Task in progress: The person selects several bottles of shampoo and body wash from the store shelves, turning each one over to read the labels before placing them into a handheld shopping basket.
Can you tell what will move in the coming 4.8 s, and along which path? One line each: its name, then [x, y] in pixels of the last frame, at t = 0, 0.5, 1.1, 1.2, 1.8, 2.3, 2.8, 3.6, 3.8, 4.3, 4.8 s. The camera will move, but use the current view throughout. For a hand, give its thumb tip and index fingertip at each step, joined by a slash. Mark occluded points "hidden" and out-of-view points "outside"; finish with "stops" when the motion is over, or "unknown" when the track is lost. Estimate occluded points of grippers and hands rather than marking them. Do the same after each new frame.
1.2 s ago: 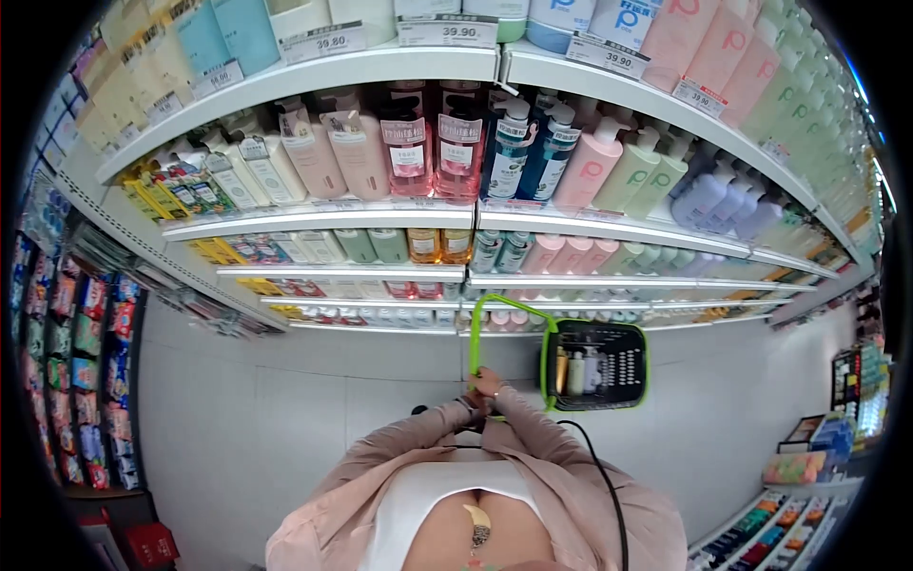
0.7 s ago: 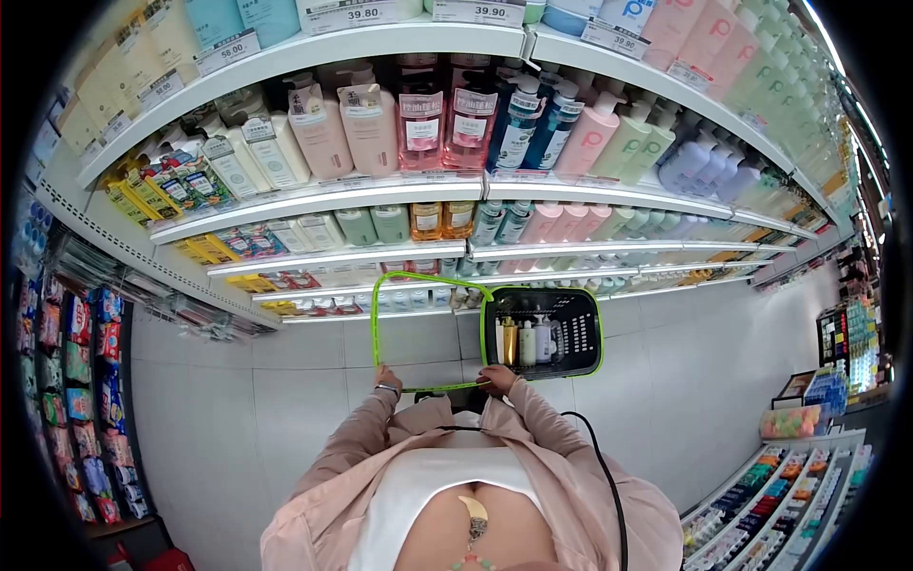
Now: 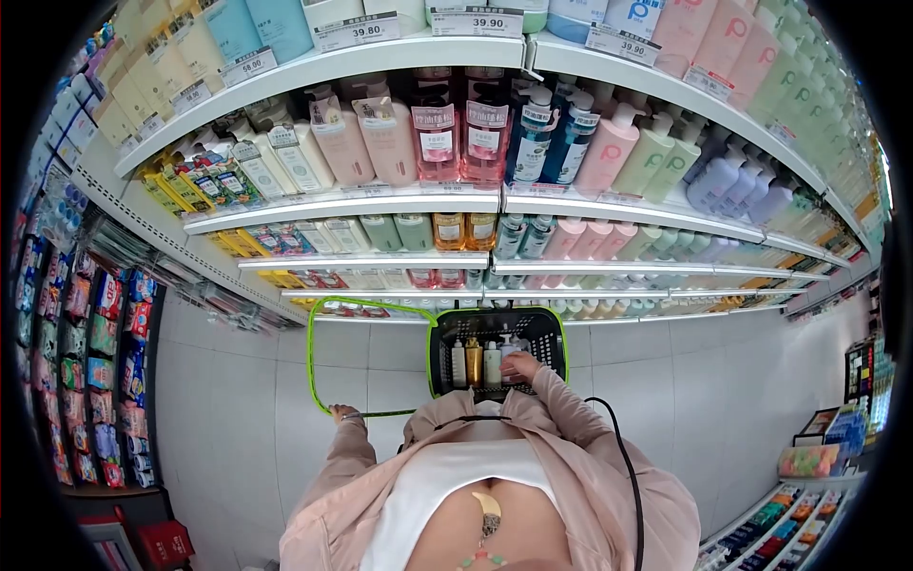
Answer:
clear pink bottle with black pump: [484, 140] [484, 140] [484, 140] [484, 140] [483, 141] [480, 154] [500, 245] [516, 309] [514, 313] [511, 316] [498, 298]
left hand: [354, 419]/[349, 413] [360, 419]/[357, 414] [396, 439]/[391, 435] [413, 426]/[408, 425] [463, 358]/[468, 357] [467, 350]/[473, 347] [450, 271]/[498, 263] [486, 323]/[540, 321] [483, 328]/[538, 326] [488, 333]/[537, 331] [495, 332]/[489, 303]
right hand: [503, 358]/[500, 360] [504, 347]/[501, 350] [528, 262]/[523, 259] [537, 202]/[534, 195] [490, 120]/[505, 103] [472, 158]/[486, 131] [532, 182]/[541, 133] [552, 269]/[499, 277] [546, 275]/[496, 284] [543, 280]/[495, 287] [533, 304]/[511, 287]

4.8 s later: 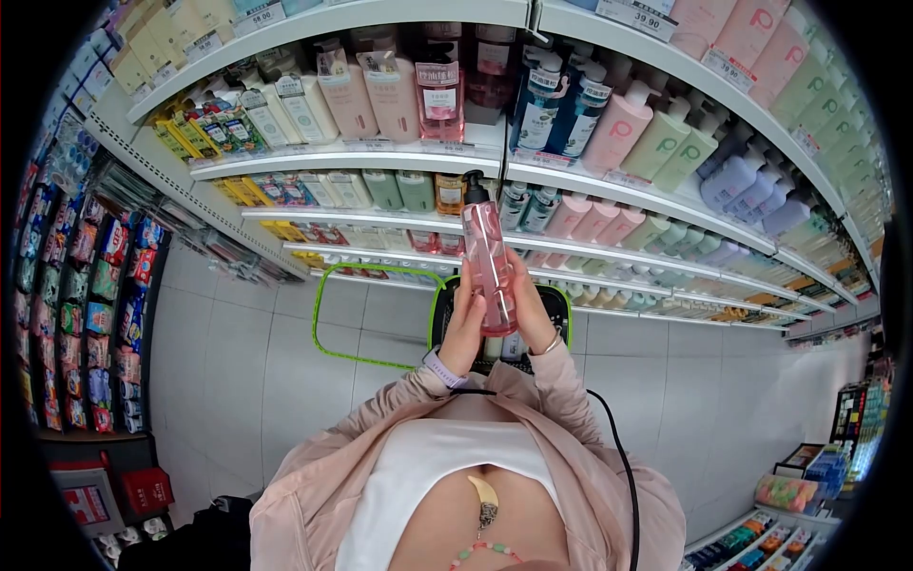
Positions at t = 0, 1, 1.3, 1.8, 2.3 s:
clear pink bottle with black pump: [488, 264] [510, 262] [511, 263] [547, 280] [579, 293]
left hand: [474, 294]/[473, 265] [530, 348]/[486, 271] [530, 344]/[486, 270] [564, 360]/[535, 293] [597, 357]/[574, 303]
right hand: [517, 270]/[499, 251] [546, 267]/[499, 255] unknown

